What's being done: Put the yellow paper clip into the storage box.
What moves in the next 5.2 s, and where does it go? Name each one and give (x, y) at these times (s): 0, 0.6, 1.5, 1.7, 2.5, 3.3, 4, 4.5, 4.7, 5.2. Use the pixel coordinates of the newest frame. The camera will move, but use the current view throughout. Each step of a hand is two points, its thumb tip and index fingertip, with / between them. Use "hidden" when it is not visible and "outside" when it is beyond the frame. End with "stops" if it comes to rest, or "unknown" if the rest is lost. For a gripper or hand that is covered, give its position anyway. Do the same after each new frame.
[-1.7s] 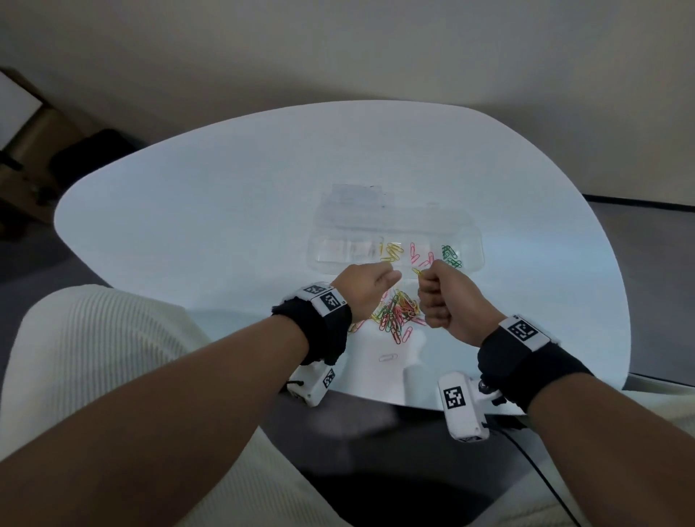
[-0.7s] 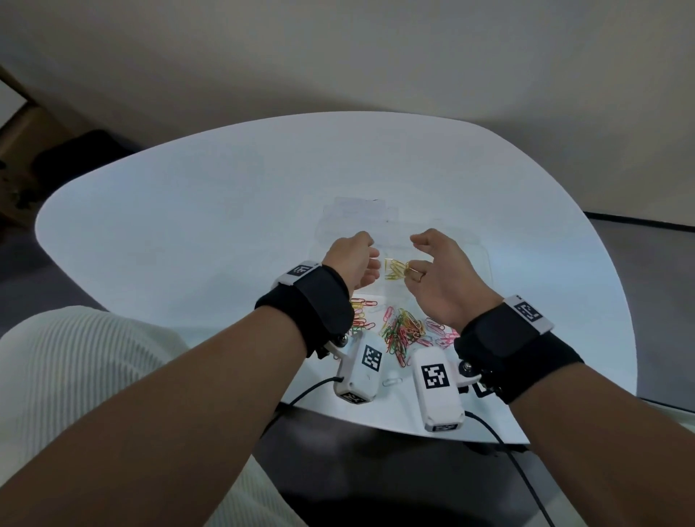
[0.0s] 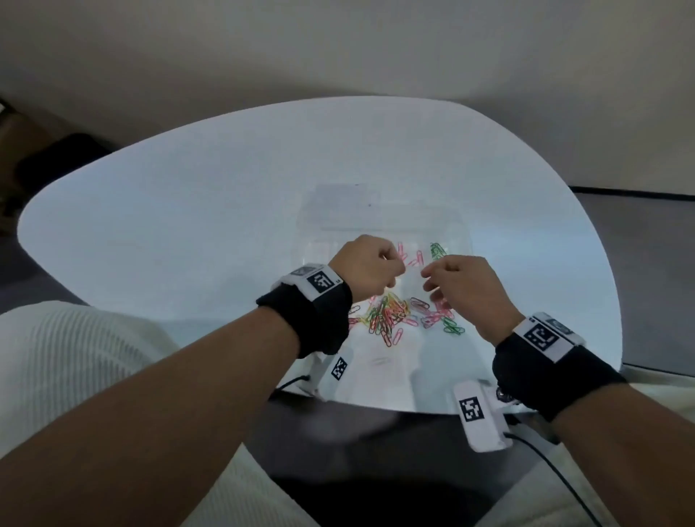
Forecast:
left hand: (398, 262)/(403, 273) (400, 336)/(392, 340) (427, 294)/(425, 305) (433, 295)/(440, 285) (427, 285)/(418, 296) (395, 244)/(416, 250) (447, 270)/(456, 275) (412, 298)/(410, 301) (400, 305)/(405, 301) (415, 295)/(414, 290)
right hand: (434, 273)/(422, 279) (459, 304)/(457, 309) (452, 301)/(451, 305) (462, 303)/(458, 303) (459, 284)/(449, 286) (450, 230)/(444, 224) (458, 296)/(451, 291) (453, 314)/(458, 316) (456, 316)/(453, 312) (459, 315)/(456, 319)

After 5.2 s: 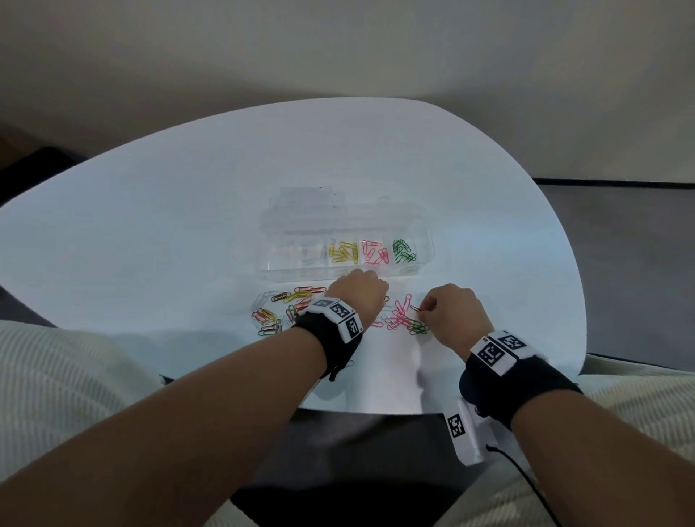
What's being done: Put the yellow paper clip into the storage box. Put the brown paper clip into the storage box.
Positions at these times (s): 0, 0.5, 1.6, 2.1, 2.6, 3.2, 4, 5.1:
brown paper clip: hidden hidden (266, 245) (286, 247) stops
left hand: (378, 294)/(379, 289) (388, 316)/(381, 303) (257, 243)/(260, 234) (287, 286)/(303, 280) (296, 295)/(300, 296) (304, 299)/(301, 295) (324, 290)/(334, 294) (340, 324)/(335, 320)
right hand: (422, 312)/(420, 317) (413, 298)/(404, 294) (283, 240)/(275, 229) (372, 289)/(362, 291) (328, 297)/(320, 304) (319, 315)/(336, 307) (379, 312)/(371, 309) (369, 336)/(362, 334)

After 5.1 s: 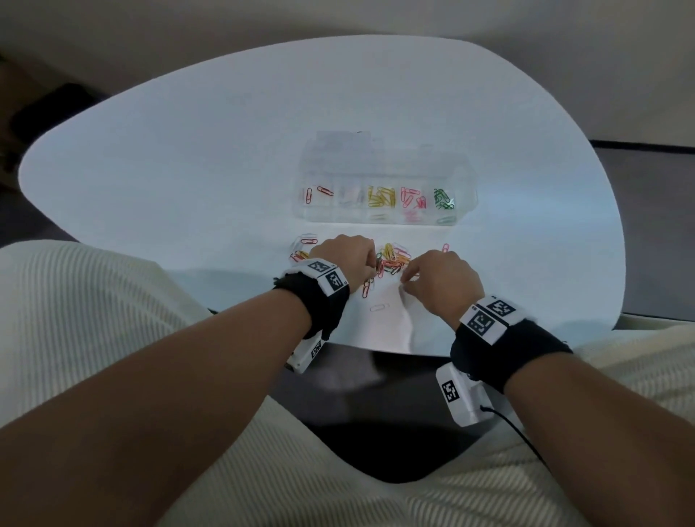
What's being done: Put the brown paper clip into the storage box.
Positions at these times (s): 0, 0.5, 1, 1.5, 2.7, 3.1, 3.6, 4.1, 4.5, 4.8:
left hand: (378, 268)/(372, 265) (379, 264)/(381, 255) (375, 260)/(377, 245) (372, 262)/(366, 262) (383, 247)/(378, 254) (389, 206)/(382, 241) (305, 176)/(317, 175) (301, 149)/(303, 156) (309, 164)/(321, 168) (325, 281)/(327, 285)
right hand: (407, 281)/(400, 279) (408, 284)/(400, 290) (403, 283)/(402, 287) (400, 279)/(400, 284) (402, 268)/(406, 274) (408, 222)/(418, 239) (329, 148)/(326, 171) (345, 133)/(343, 161) (382, 193)/(376, 204) (373, 293)/(378, 294)

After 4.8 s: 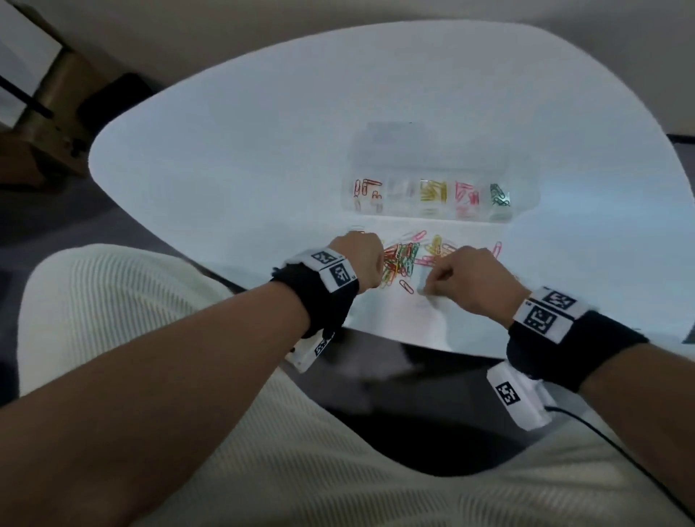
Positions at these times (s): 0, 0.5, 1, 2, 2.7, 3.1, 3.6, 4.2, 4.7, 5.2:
left hand: (374, 274)/(376, 278) (376, 270)/(374, 260) (370, 254)/(381, 254) (386, 266)/(390, 264) (385, 263)/(383, 264) (385, 259)/(382, 260) (385, 254)/(382, 257) (385, 245)/(382, 253) (406, 221)/(399, 231) (349, 159)/(337, 170)
right hand: (423, 289)/(428, 291) (412, 287)/(412, 292) (416, 284)/(427, 287) (406, 279)/(409, 284) (448, 254)/(449, 269) (451, 260)/(451, 274) (443, 264)/(443, 274) (429, 255)/(447, 273) (416, 220)/(407, 237) (413, 187)/(429, 200)

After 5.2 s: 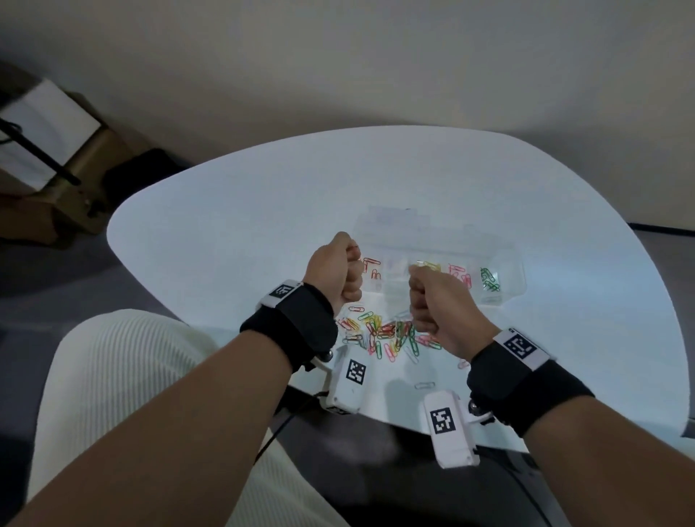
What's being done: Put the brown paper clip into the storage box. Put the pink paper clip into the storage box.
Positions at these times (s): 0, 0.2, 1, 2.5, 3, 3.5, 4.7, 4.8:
left hand: (354, 247)/(343, 258) (351, 224)/(347, 246) (366, 236)/(369, 242) (451, 344)/(460, 339) (440, 342)/(439, 331) (441, 336)/(448, 330) (446, 324)/(445, 322) (443, 323)/(443, 321)
right hand: (411, 274)/(426, 288) (395, 262)/(384, 266) (456, 243)/(443, 250) (505, 342)/(504, 349) (509, 346)/(503, 353) (514, 318)/(512, 331) (482, 327)/(484, 335) (481, 328)/(483, 336)

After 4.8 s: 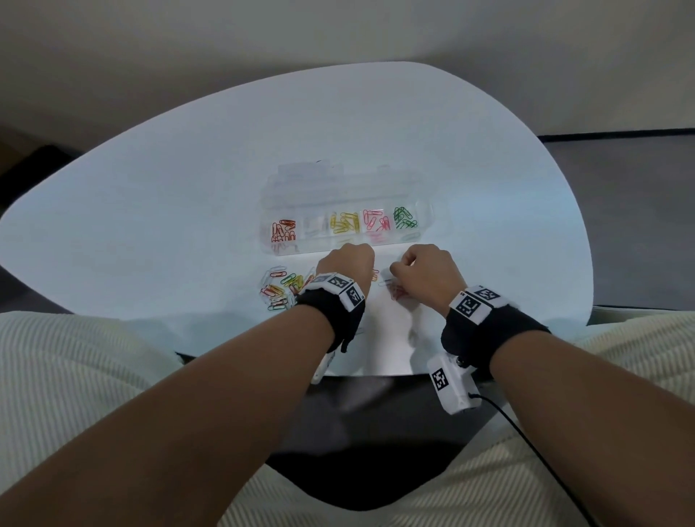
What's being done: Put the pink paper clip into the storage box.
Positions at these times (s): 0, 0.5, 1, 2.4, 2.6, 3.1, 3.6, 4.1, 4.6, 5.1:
left hand: (365, 270)/(366, 268) (368, 256)/(363, 270) (359, 198)/(360, 205) (379, 276)/(383, 274) (375, 274)/(372, 265) (372, 279)/(377, 273) (365, 280)/(372, 277) (382, 273)/(378, 283) (409, 290)/(396, 289) (380, 280)/(373, 282)
right hand: (398, 266)/(402, 274) (405, 254)/(418, 251) (393, 194)/(397, 199) (419, 286)/(418, 285) (406, 288)/(410, 281) (413, 277)/(413, 283) (437, 267)/(431, 275) (411, 296)/(414, 293) (434, 262)/(439, 265) (402, 225)/(419, 250)

